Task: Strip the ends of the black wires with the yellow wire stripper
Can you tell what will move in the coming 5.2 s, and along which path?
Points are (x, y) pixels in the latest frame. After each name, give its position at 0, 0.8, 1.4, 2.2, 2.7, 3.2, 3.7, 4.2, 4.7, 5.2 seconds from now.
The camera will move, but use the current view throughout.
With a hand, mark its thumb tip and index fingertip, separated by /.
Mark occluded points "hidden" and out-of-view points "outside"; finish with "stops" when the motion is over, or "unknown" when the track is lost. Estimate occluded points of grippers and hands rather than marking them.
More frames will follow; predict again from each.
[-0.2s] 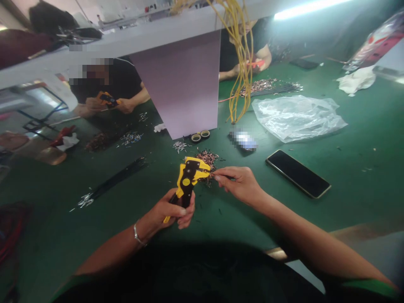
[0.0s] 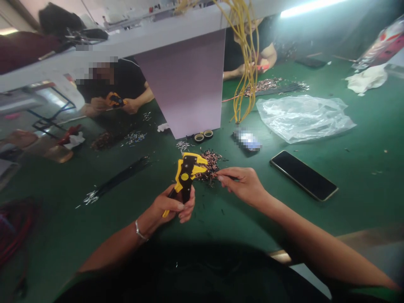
yellow and black wire stripper: (184, 178) (182, 171) (178, 170) (182, 171) (185, 178) (184, 176) (193, 183) (196, 188) stops
short black wire: (225, 176) (220, 176) (213, 193) (218, 177) (224, 173) (222, 180) (220, 186) (218, 189) stops
left hand: (181, 210)/(191, 198) (173, 196)/(193, 183) (175, 195)/(191, 183) (177, 200)/(193, 180) (177, 210)/(199, 189) (177, 206)/(197, 188) (189, 216)/(205, 194) (195, 219)/(205, 200) (200, 216)/(204, 203) (201, 210)/(199, 203)
right hand: (219, 177)/(212, 177) (215, 179)/(215, 182) (206, 198)/(208, 200) (214, 181)/(213, 181) (217, 175)/(216, 177) (216, 183)/(214, 185) (215, 186)/(210, 193) (213, 189)/(212, 203) stops

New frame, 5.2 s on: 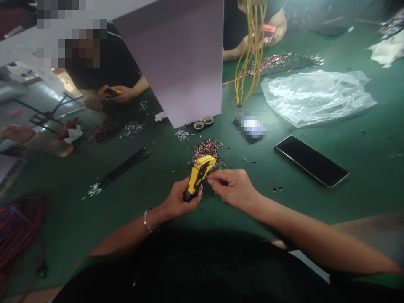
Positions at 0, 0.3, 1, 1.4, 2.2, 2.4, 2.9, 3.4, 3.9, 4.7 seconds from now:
yellow and black wire stripper: (197, 178) (195, 177) (187, 169) (190, 174) (191, 175) (191, 175) (189, 173) (181, 164) (186, 170) (189, 174)
short black wire: (216, 179) (215, 179) (225, 166) (224, 166) (224, 166) (224, 166) (226, 164) (223, 168) (224, 167) (225, 165)
left hand: (202, 199)/(200, 193) (201, 197)/(197, 193) (183, 196)/(197, 183) (183, 203)/(200, 190) (187, 202)/(200, 194) (189, 200)/(199, 195) (191, 198)/(194, 192) (187, 190)/(192, 179) (182, 200)/(198, 185) (180, 204)/(198, 194)
right hand: (212, 181)/(213, 192) (211, 182)/(207, 188) (218, 167)/(212, 169) (218, 168)/(211, 169) (218, 168)/(212, 170) (219, 167)/(212, 169) (219, 166)/(214, 168) (217, 171)/(213, 173) (216, 170)/(214, 172) (219, 167)/(214, 168)

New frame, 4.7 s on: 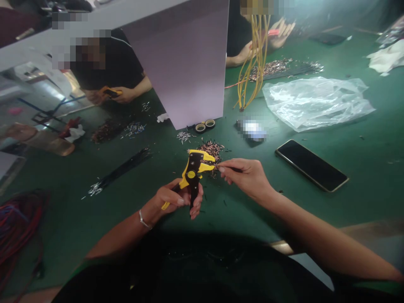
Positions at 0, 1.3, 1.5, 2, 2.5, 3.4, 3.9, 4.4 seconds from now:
yellow and black wire stripper: (191, 176) (191, 177) (191, 177) (192, 179) (190, 177) (182, 164) (190, 167) (183, 165)
short black wire: (227, 167) (226, 168) (226, 168) (228, 167) (227, 168) (218, 183) (213, 191) (221, 171)
left hand: (182, 205)/(200, 196) (188, 205)/(199, 198) (189, 204)/(198, 198) (192, 206)/(197, 200) (189, 208)/(193, 200) (193, 188)/(194, 176) (200, 192)/(197, 183) (189, 191)/(195, 174)
right hand: (221, 169)/(215, 170) (221, 170)/(215, 170) (221, 170)/(215, 170) (221, 170)/(217, 172) (221, 171)/(215, 172) (215, 184)/(207, 187) (210, 191)/(202, 195) (217, 172)/(211, 172)

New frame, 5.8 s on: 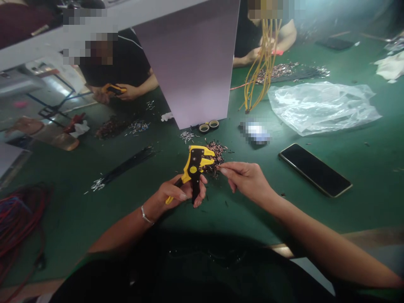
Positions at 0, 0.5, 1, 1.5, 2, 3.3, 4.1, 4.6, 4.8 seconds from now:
yellow and black wire stripper: (193, 171) (192, 171) (198, 176) (199, 177) (199, 180) (205, 178) (203, 176) (203, 177) (199, 175)
short black wire: (227, 168) (228, 170) (229, 175) (221, 185) (218, 189) (223, 183) stops
left hand: (182, 200)/(205, 182) (181, 199)/(205, 183) (191, 208)/(210, 188) (193, 209)/(210, 191) (195, 212)/(208, 195) (207, 202)/(207, 186) (204, 188)/(201, 192) (206, 200)/(207, 185) (203, 199)/(206, 184)
right hand: (222, 170)/(215, 170) (221, 172)/(220, 177) (226, 175)/(220, 178) (218, 186)/(210, 188) (216, 190)/(206, 191) (217, 181)/(211, 186) (216, 182)/(209, 185) (218, 181)/(213, 188) (218, 180)/(214, 186)

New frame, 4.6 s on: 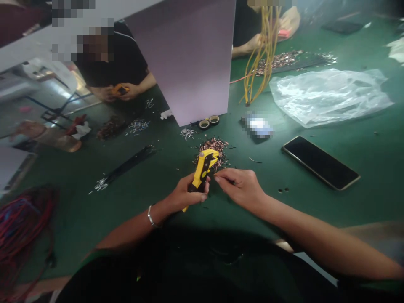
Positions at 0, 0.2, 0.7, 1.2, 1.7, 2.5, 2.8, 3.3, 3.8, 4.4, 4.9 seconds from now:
yellow and black wire stripper: (202, 173) (198, 172) (192, 169) (196, 173) (196, 175) (194, 174) (194, 173) (192, 170) (193, 174) stops
short black wire: (223, 178) (222, 176) (225, 170) (222, 175) (221, 177) (220, 179) (220, 177) (227, 169) (227, 164) stops
left hand: (205, 197)/(206, 182) (202, 196)/(205, 181) (195, 194)/(203, 178) (199, 199)/(206, 181) (200, 201)/(206, 184) (203, 192)/(201, 188) (200, 192)/(202, 185) (189, 197)/(204, 182) (183, 201)/(205, 190) (188, 205)/(205, 195) (194, 200)/(203, 196)
right hand: (216, 177)/(212, 184) (217, 176)/(213, 183) (219, 172)/(216, 176) (218, 175)/(214, 182) (217, 177)/(212, 184) (216, 179)/(211, 186) (216, 177)/(212, 182) (222, 170)/(218, 171) (219, 166)/(218, 167) (218, 168)/(217, 172) (218, 167)/(217, 171)

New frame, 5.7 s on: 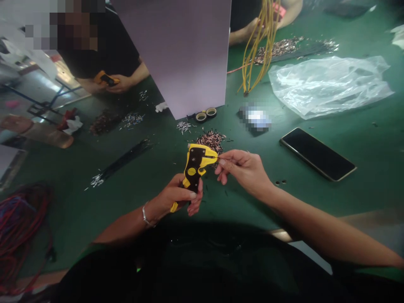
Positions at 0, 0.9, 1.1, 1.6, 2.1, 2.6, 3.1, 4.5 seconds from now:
yellow and black wire stripper: (191, 173) (177, 155) (183, 158) (188, 162) (185, 161) (186, 162) (179, 156) (196, 168)
short black wire: (226, 160) (221, 171) (218, 176) (216, 178) (216, 179) (215, 180) (224, 166) (226, 167)
left hand: (197, 196)/(199, 192) (191, 177)/(190, 162) (197, 180)/(195, 166) (200, 182)/(198, 171) (199, 180)/(197, 171) (199, 180)/(197, 173) (192, 175)/(190, 165) (193, 201)/(209, 173)
right hand: (218, 161)/(219, 164) (216, 173)/(214, 177) (214, 178)/(210, 183) (212, 181)/(210, 187) (211, 182)/(209, 188) (211, 183)/(209, 190) (217, 169)/(217, 176) (223, 167)/(220, 176)

